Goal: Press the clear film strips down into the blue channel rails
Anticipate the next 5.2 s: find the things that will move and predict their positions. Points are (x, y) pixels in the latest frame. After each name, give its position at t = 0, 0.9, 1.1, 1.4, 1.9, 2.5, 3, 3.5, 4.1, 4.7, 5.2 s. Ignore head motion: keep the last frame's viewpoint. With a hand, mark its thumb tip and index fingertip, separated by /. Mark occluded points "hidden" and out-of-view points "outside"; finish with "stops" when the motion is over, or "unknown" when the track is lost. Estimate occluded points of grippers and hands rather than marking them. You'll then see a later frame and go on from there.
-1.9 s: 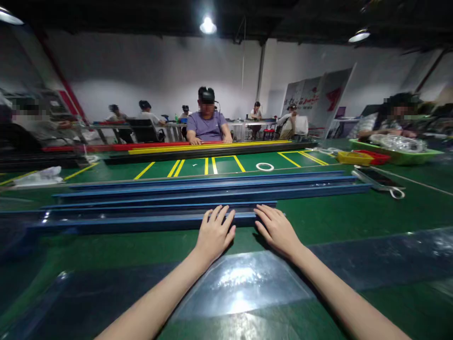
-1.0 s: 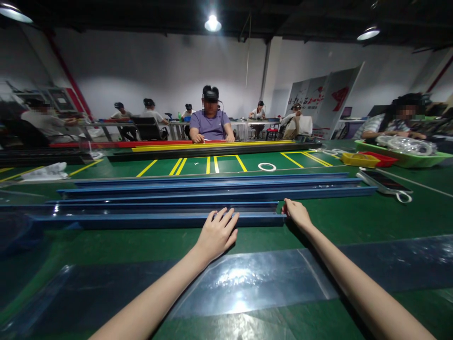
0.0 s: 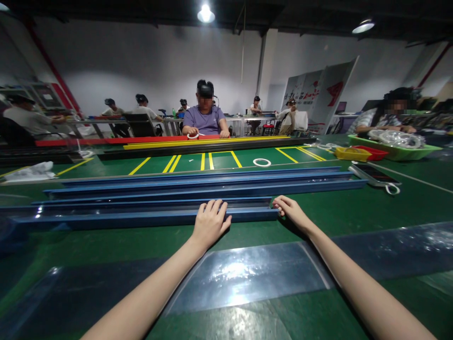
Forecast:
left hand: (229, 215)/(228, 205) (231, 215)/(235, 208) (230, 215)/(236, 208) (230, 215)/(233, 206) (229, 215)/(231, 209) (229, 215)/(231, 208) (229, 213)/(232, 208) (229, 213)/(231, 207) (230, 213)/(226, 213) stops
right hand: (274, 200)/(275, 206) (276, 201)/(277, 201) (281, 209)/(274, 203) (279, 207)/(272, 205) (280, 209)/(269, 205) (280, 209)/(267, 205) (280, 207)/(267, 204) (278, 209)/(269, 207) (273, 204)/(273, 205) stops

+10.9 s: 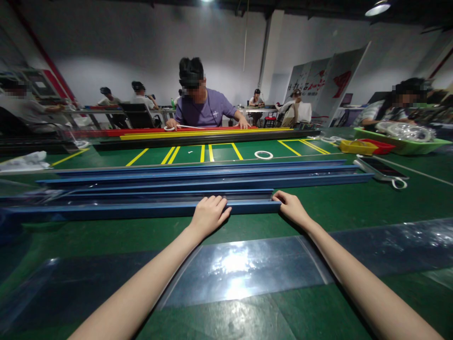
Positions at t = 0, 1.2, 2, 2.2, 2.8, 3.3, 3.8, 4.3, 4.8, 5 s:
blue channel rail: (151, 208) (151, 208) (151, 208) (151, 208) (151, 208) (151, 206) (158, 207) (166, 208) (175, 206) (176, 205)
clear film strip: (152, 201) (152, 201) (152, 202) (153, 201) (151, 202) (152, 199) (158, 201) (167, 201) (176, 201) (177, 200)
left hand: (230, 208)/(224, 207) (230, 208)/(224, 207) (230, 208)/(224, 207) (230, 208)/(224, 207) (226, 207)/(226, 206) (222, 205)/(221, 206) (207, 197)/(206, 204) (218, 207)/(212, 205) (220, 213)/(214, 206) (219, 211)/(213, 208)
right hand: (276, 201)/(275, 204) (275, 201)/(274, 204) (274, 199)/(272, 203) (274, 199)/(272, 203) (280, 177)/(278, 181) (232, 185)/(234, 191) (237, 186)/(242, 196) (253, 186)/(257, 196) (264, 182)/(268, 194) (257, 180)/(262, 190)

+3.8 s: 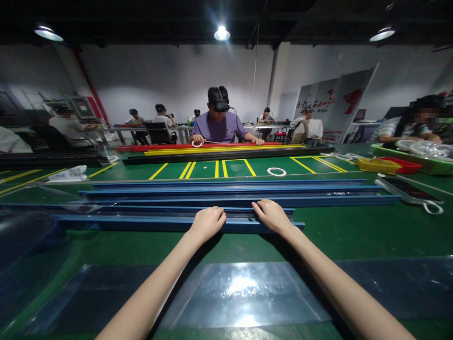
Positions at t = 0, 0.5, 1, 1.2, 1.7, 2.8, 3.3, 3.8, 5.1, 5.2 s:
blue channel rail: (178, 221) (186, 222) (194, 221) stops
clear film strip: (179, 214) (187, 215) (194, 215) stops
left hand: (224, 213)/(222, 219) (235, 224)/(228, 222) (236, 231)/(230, 222) (236, 228)/(229, 224) (236, 228)/(228, 226) (235, 226)/(229, 225) (233, 222)/(232, 224) (232, 223)/(230, 225) (222, 226)/(211, 223) (222, 226)/(211, 224)
right hand: (253, 203)/(257, 213) (269, 204)/(273, 214) (279, 200)/(284, 212) (272, 198)/(277, 208) (271, 213)/(273, 213) (271, 214)/(274, 214) (271, 213)/(274, 214) (271, 214)/(275, 213) (268, 214)/(269, 212) (260, 214)/(259, 211)

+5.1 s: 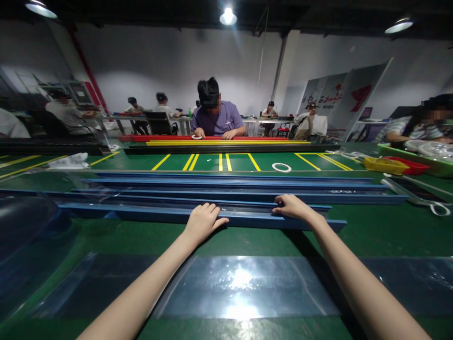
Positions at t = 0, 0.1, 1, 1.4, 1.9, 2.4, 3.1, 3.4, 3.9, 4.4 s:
blue channel rail: (200, 213) (199, 214) (206, 215) (217, 216) stops
clear film strip: (200, 208) (199, 209) (206, 210) (217, 210) stops
left hand: (228, 220)/(217, 217) (228, 220)/(217, 217) (228, 221)/(222, 211) (230, 223)/(225, 212) (229, 223)/(224, 212) (230, 223)/(223, 214) (230, 222)/(220, 220) stops
right hand: (273, 210)/(274, 208) (265, 210)/(265, 206) (250, 203)/(246, 206) (266, 203)/(264, 207) (267, 209)/(267, 206) stops

